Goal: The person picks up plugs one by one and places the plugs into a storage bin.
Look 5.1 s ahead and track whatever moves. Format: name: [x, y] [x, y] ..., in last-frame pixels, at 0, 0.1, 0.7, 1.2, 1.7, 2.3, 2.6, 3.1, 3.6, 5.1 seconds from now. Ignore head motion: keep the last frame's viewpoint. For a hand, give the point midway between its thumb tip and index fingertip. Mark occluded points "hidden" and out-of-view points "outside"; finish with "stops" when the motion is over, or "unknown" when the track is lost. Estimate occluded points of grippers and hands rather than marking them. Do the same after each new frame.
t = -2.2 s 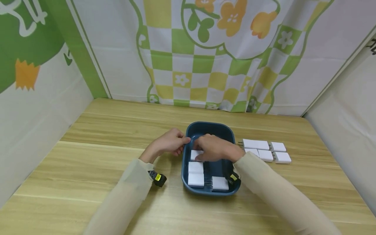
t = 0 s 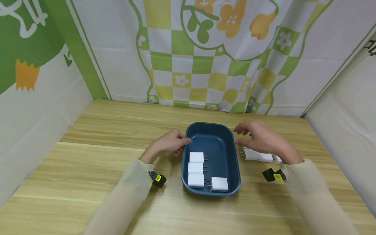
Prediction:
right hand: [228, 137] [230, 139] [237, 146] [240, 150] [240, 152] stops

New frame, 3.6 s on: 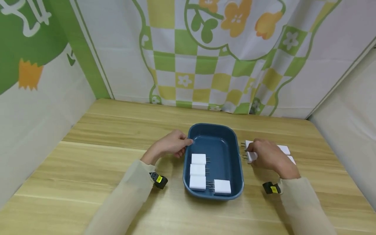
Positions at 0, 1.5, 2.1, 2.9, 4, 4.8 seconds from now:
white plug: [253, 157] [253, 158] [253, 156] [257, 150] [252, 147] [235, 155]
right hand: [243, 156] [243, 157] [243, 156] [247, 149] [240, 146] [224, 155]

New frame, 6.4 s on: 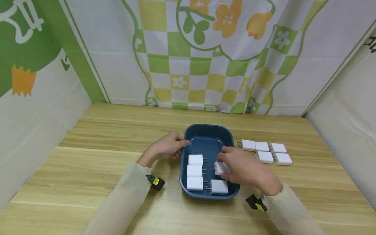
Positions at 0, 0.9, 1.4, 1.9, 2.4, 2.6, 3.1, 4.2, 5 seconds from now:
right hand: [213, 168] [213, 170] [212, 171] [211, 171] [209, 172] [209, 172] [209, 172] [211, 159] [223, 148]

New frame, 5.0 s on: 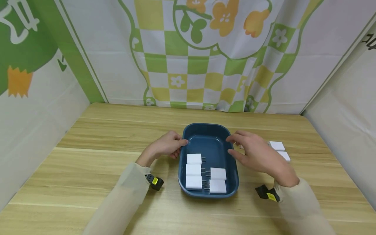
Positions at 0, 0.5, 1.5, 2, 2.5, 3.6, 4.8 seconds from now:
right hand: [222, 147] [227, 142] [235, 137] [236, 139] [236, 141] [236, 144] [236, 146]

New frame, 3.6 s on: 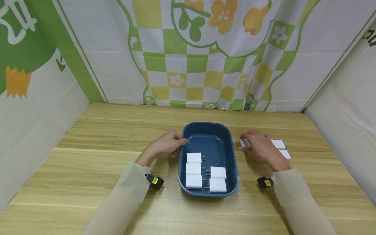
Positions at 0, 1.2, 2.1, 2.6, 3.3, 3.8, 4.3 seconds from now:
white plug: [246, 144] [245, 146] [247, 141] [248, 139] [245, 137] [238, 138] [232, 143]
right hand: [236, 143] [236, 144] [236, 140] [237, 137] [233, 136] [228, 138] [221, 142]

